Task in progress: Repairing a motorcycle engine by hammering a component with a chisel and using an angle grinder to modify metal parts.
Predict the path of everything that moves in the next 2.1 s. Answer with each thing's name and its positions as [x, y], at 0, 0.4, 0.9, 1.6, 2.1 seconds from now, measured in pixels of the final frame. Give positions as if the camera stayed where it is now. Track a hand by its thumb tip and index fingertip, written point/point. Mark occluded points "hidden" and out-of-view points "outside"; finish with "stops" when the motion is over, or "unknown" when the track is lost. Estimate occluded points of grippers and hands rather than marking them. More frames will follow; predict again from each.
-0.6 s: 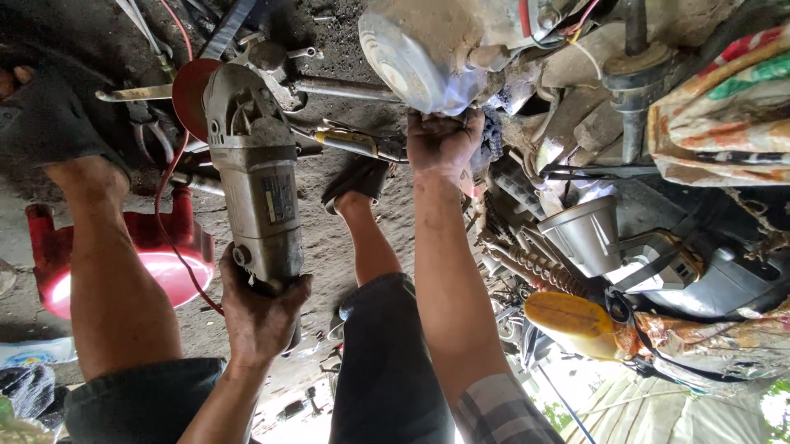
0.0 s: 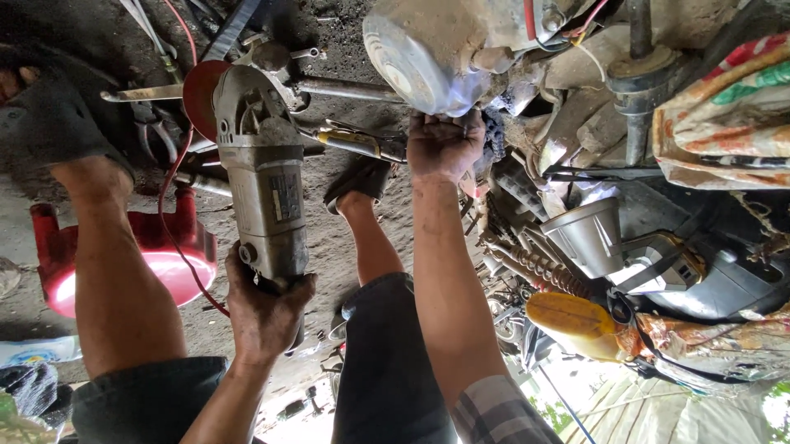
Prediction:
angle grinder with red disc: [262, 179] [255, 175] outside outside outside
left hand: [313, 280]/[253, 240] [315, 274]/[248, 232] [203, 220]/[70, 173] outside outside
right hand: [472, 109]/[456, 104] [475, 105]/[458, 98] [304, 276]/[298, 271] [294, 284]/[298, 252] [371, 323]/[386, 293]

